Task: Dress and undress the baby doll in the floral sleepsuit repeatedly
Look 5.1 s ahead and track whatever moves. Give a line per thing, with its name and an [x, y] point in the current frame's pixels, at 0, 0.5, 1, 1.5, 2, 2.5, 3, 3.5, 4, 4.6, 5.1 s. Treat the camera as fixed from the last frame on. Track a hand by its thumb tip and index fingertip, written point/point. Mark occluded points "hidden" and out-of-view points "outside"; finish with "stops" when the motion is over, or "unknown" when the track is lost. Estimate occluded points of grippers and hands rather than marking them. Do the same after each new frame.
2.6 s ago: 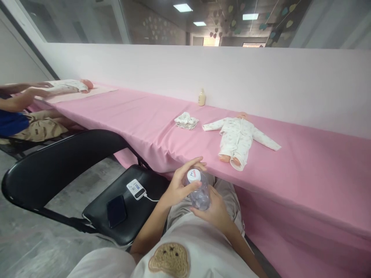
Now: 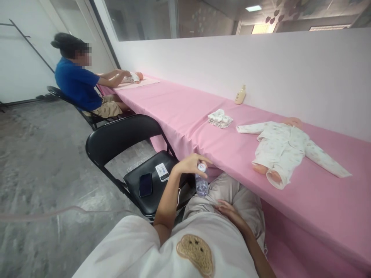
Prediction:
clear plastic water bottle: [202, 181] [170, 154] [166, 158] stops
floral baby doll sleepsuit: [282, 148] [282, 148] [282, 148] [282, 148] [282, 148] [279, 148] [277, 146] [272, 153] [270, 157] [271, 155] [273, 155]
left hand: [207, 179]/[212, 164] [172, 152]/[172, 147] [164, 153]/[163, 150] [163, 134]/[163, 134] [261, 134]/[261, 137] [283, 139]/[281, 135] [265, 115]/[264, 119] [289, 123]/[289, 126] [289, 125]/[289, 127] [287, 124]/[291, 124] [290, 124]/[294, 123]
right hand: [222, 204]/[219, 201] [231, 203]/[225, 203] [231, 203]/[226, 204] [225, 207]/[224, 209] [238, 193]/[238, 207] [290, 148]/[291, 145] [306, 139]/[301, 138] [292, 126]/[289, 127] [299, 129]/[294, 128] [299, 128]/[295, 126] [297, 127]/[291, 126]

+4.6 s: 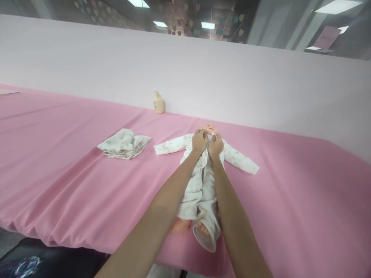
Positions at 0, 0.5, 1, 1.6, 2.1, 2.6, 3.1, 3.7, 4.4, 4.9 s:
right hand: [216, 136]/[212, 135] [213, 137]/[209, 136] [210, 136]/[209, 136] [216, 138]/[211, 137] [211, 136]/[209, 136] [214, 136]/[213, 139] [215, 138]/[213, 137] [213, 137]/[209, 140] [206, 138]/[208, 140] [207, 138]/[207, 140]

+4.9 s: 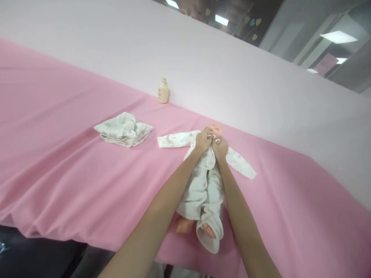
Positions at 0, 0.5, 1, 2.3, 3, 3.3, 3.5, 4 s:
left hand: [212, 137]/[213, 131] [212, 142]/[215, 138] [210, 148]/[213, 146] [213, 144]/[215, 140] [210, 142]/[210, 139] [210, 144]/[210, 137] [211, 145]/[211, 138] [211, 153]/[214, 154]

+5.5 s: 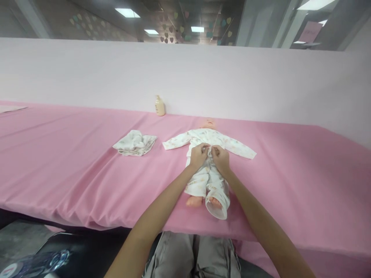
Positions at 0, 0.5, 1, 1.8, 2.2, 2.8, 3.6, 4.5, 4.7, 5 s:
left hand: [208, 147]/[211, 146] [208, 148]/[208, 147] [209, 147]/[207, 145] [207, 149]/[207, 144] [206, 150]/[205, 145] [207, 149]/[204, 145] [208, 147]/[206, 144] [207, 147]/[202, 145] stops

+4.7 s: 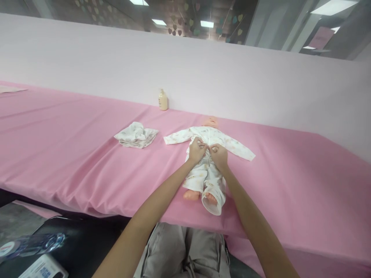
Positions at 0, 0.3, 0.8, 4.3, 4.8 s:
right hand: [209, 147]/[210, 149] [209, 147]/[211, 149] [211, 147]/[213, 150] [212, 153]/[212, 142] [211, 157]/[204, 149]

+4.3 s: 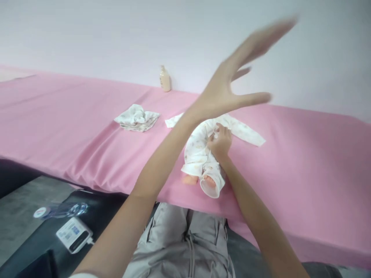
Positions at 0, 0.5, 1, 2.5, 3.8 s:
right hand: [214, 136]/[216, 125] [214, 141]/[206, 132] [216, 109]/[213, 107] [213, 113]/[213, 110] [220, 116]/[222, 110]

